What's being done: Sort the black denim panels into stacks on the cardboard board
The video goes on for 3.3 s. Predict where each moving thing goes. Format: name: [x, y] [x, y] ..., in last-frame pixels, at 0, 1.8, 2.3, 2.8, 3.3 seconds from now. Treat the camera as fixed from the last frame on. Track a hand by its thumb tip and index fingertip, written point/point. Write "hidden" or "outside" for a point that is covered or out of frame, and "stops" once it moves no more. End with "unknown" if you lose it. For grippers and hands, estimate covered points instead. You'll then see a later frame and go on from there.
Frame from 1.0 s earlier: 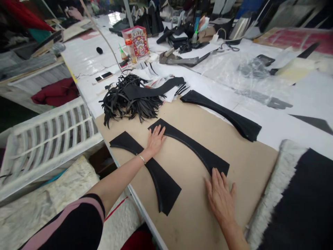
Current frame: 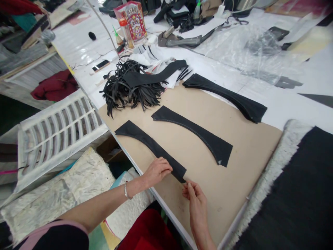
stack of curved black denim panels: [151, 144] [176, 169] [176, 175] [195, 154] [195, 127]
left hand: [172, 171]/[173, 173] [140, 146]/[139, 143] [140, 154]/[139, 151] [155, 129]/[153, 128] [164, 108]/[162, 110]

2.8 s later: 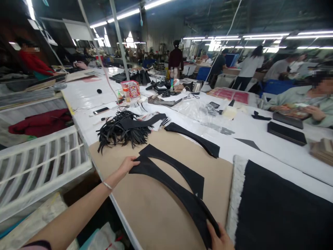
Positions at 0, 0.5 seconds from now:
stack of curved black denim panels: [174, 187] [173, 163]
left hand: [141, 163]/[139, 163] [150, 146]/[148, 147]

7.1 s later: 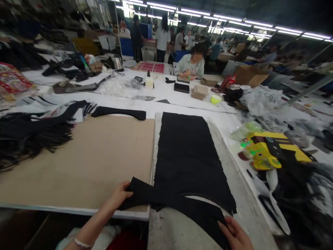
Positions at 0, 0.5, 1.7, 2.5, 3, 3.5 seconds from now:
stack of curved black denim panels: [180, 203] [196, 198] [204, 196] [199, 193] [196, 193] [198, 195]
left hand: [131, 193]/[134, 188] [161, 198]/[159, 191] [176, 195]/[168, 195] [170, 192]/[168, 190] [163, 195]/[163, 193] [165, 194]/[162, 194]
right hand: [221, 219]/[220, 219] [244, 215]/[244, 216] [239, 198]/[240, 206] [232, 197]/[235, 202] unknown

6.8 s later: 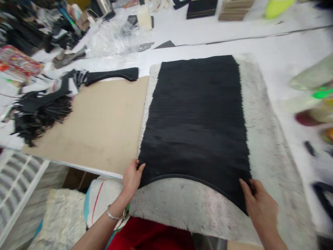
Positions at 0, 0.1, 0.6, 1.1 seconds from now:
stack of curved black denim panels: [190, 172] [187, 171] [199, 173] [197, 172]
left hand: [142, 164]/[139, 163] [143, 163]/[138, 159] [174, 177]/[180, 170] [174, 175]/[180, 169]
right hand: [244, 181]/[246, 184] [245, 180]/[246, 184] [256, 182]/[261, 183] [237, 184]/[234, 176]

